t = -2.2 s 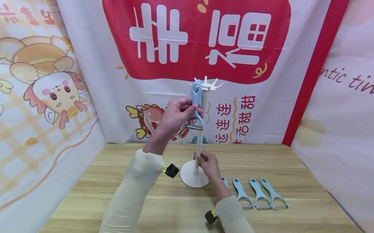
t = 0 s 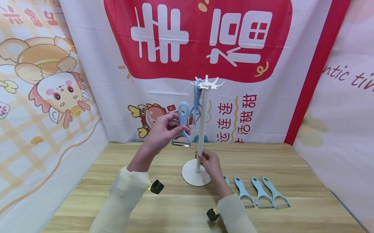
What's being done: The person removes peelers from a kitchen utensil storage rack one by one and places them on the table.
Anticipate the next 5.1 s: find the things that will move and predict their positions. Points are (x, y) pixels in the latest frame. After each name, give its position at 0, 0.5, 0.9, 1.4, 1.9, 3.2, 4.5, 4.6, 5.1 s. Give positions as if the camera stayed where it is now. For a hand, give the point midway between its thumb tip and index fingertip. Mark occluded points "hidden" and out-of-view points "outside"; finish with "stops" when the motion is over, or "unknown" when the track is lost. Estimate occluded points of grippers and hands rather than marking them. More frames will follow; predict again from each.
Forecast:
light blue peeler: (183, 124) (178, 132) (175, 138) (172, 144) (169, 151) (164, 172) (162, 186) stops
left hand: (183, 124) (179, 132) (176, 138) (174, 143) (169, 150) (164, 170) (161, 184) stops

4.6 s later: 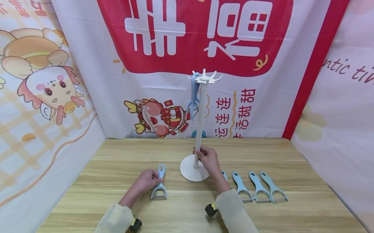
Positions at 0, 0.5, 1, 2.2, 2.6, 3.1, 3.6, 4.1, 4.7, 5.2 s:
left hand: (159, 180) (159, 182) (159, 183) (167, 158) (171, 145) (175, 131) (177, 118) (184, 105) (189, 96) (193, 97)

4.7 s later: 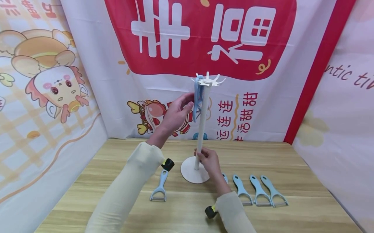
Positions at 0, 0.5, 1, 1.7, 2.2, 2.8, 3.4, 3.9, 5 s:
light blue peeler: (196, 100) (197, 100) (195, 99) (189, 99) (187, 100) (183, 103) (176, 113) (172, 121) (164, 132)
left hand: (192, 98) (196, 99) (194, 98) (189, 98) (187, 98) (183, 103) (176, 113) (171, 121) (165, 132)

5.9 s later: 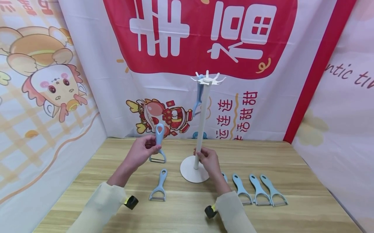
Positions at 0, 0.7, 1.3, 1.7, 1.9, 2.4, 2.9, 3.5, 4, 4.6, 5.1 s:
light blue peeler: (159, 144) (154, 153) (150, 161) (148, 167) (147, 170) (146, 176) (144, 180) (144, 181) (144, 183) stops
left hand: (158, 144) (154, 153) (150, 161) (148, 166) (147, 170) (145, 177) (144, 180) (143, 182) (141, 183) (143, 183) (142, 178)

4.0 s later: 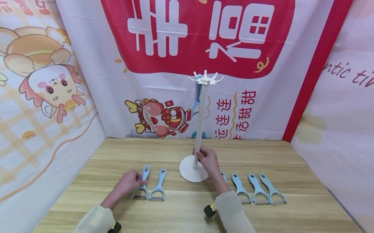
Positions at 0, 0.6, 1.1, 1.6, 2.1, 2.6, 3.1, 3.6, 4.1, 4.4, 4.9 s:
left hand: (140, 183) (142, 183) (141, 178) (146, 167) (154, 157) (167, 141) (176, 124) (182, 106) (191, 95) (195, 94) (197, 94)

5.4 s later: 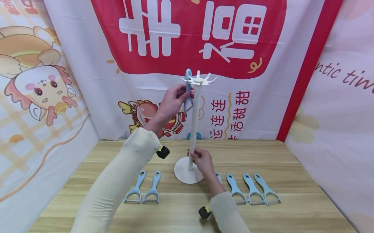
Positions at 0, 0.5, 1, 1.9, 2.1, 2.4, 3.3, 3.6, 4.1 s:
light blue peeler: (188, 91) (183, 90) (175, 95) (161, 113) (158, 119) (154, 128) (142, 148) (141, 153) (136, 160)
left hand: (188, 91) (183, 89) (175, 95) (161, 115) (159, 120) (154, 128) (141, 148) (140, 153) (136, 159)

